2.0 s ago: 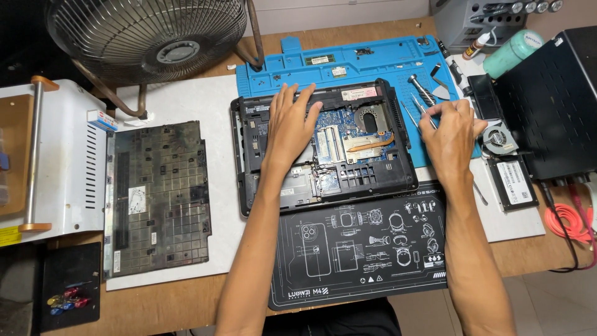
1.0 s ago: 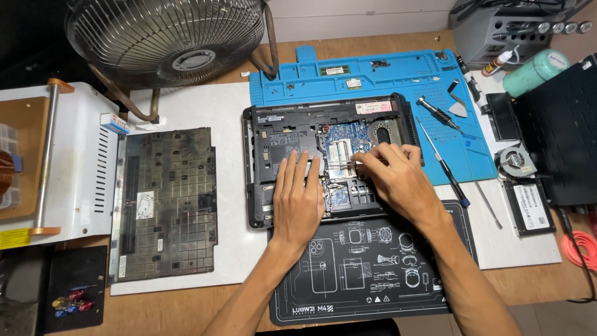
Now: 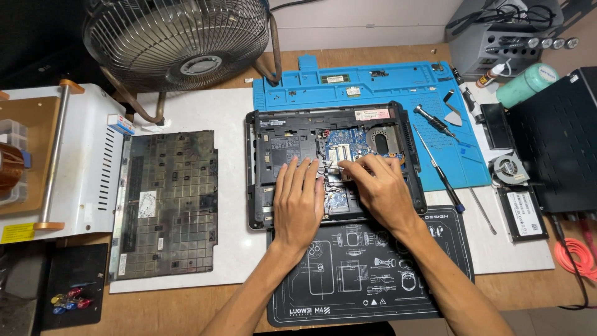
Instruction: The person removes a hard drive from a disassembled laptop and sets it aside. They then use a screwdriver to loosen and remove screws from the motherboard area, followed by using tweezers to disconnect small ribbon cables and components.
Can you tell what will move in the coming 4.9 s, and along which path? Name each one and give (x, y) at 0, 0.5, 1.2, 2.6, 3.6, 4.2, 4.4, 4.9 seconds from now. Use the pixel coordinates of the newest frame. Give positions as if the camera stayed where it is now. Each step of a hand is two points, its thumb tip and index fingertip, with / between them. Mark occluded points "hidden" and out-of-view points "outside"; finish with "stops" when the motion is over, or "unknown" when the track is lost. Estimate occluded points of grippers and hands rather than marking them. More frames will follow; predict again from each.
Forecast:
metal tweezers: (340, 167) (341, 162) (339, 159) (342, 150) (331, 141) (331, 144) (331, 144) (338, 133)
thin black laptop cable: (324, 161) (324, 161) (324, 161) (320, 152) stops
left hand: (321, 180)/(317, 163) (321, 180)/(318, 166) (322, 178)/(315, 160) (319, 163)/(310, 145) (309, 149)/(304, 133) (307, 146)/(305, 135) (308, 147)/(306, 136) (308, 149)/(304, 140)
right hand: (351, 171)/(341, 169) (353, 171)/(343, 162) (358, 166)/(347, 161) (350, 157)/(347, 151) (347, 148)/(338, 145) (342, 154)/(341, 149) (345, 152)/(339, 148) (351, 144)/(343, 138)

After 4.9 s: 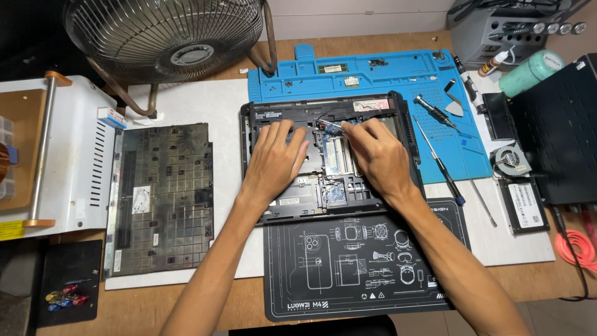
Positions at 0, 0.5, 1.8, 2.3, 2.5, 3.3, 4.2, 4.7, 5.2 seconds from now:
metal tweezers: (338, 126) (331, 133) (354, 157) stops
thin black laptop cable: (318, 143) (318, 145) (321, 153) (321, 155) (321, 156) (319, 156) (320, 155) stops
left hand: (306, 143)/(303, 133) (304, 143)/(304, 138) (308, 147)/(303, 140) (308, 147)/(303, 139) (307, 147)/(303, 140) (308, 147)/(303, 140) (309, 155)/(307, 146) (317, 161)/(308, 146) (318, 162)/(309, 148)
right hand: (351, 137)/(343, 131) (347, 147)/(340, 139) (358, 162)/(350, 160) (363, 164)/(353, 164) (362, 165)/(349, 164) (355, 162)/(342, 160) (361, 156)/(342, 153) (358, 160)/(347, 152) (358, 159)/(347, 151)

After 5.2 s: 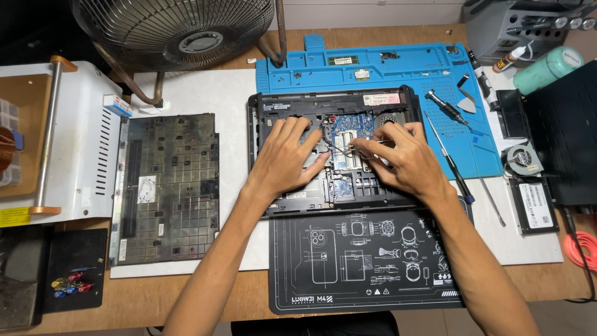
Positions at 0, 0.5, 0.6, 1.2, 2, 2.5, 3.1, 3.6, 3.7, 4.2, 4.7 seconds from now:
metal tweezers: (358, 152) (355, 153) (353, 154) (353, 146) (353, 141) (351, 142) (351, 143) (350, 141) (351, 141) (350, 140) (351, 136)

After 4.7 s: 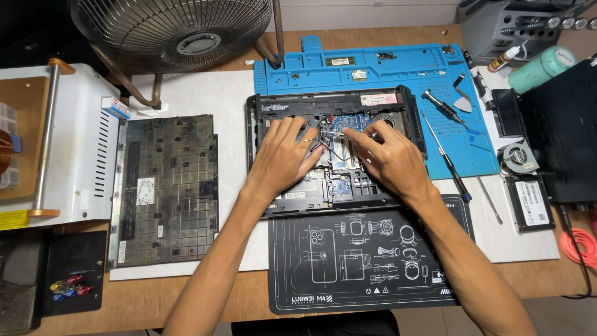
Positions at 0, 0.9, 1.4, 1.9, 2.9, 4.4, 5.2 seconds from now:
metal tweezers: (347, 136) (340, 134) (344, 129) (346, 133) (363, 134) (355, 154) (354, 149)
thin black laptop cable: (328, 147) (327, 140) (327, 132) (327, 134) (321, 131) (325, 135) (327, 135)
left hand: (323, 148)/(312, 137) (323, 146)/(312, 138) (320, 145)/(310, 135) (321, 146)/(320, 135) (321, 148)/(318, 131) (320, 148)/(317, 131) (308, 159)/(319, 135)
right hand: (362, 146)/(347, 136) (356, 139)/(338, 133) (351, 135)/(336, 131) (353, 139)/(337, 133) (371, 137)/(361, 133) (363, 157)/(353, 155) (362, 154)/(347, 149)

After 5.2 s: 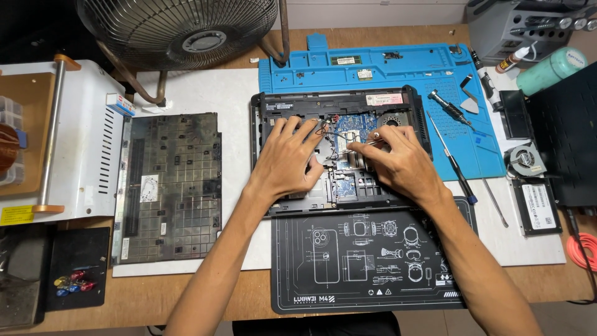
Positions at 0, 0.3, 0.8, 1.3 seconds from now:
left hand: (313, 157)/(324, 133) (332, 166)/(322, 135) (330, 159)/(324, 130) (331, 158)/(324, 130)

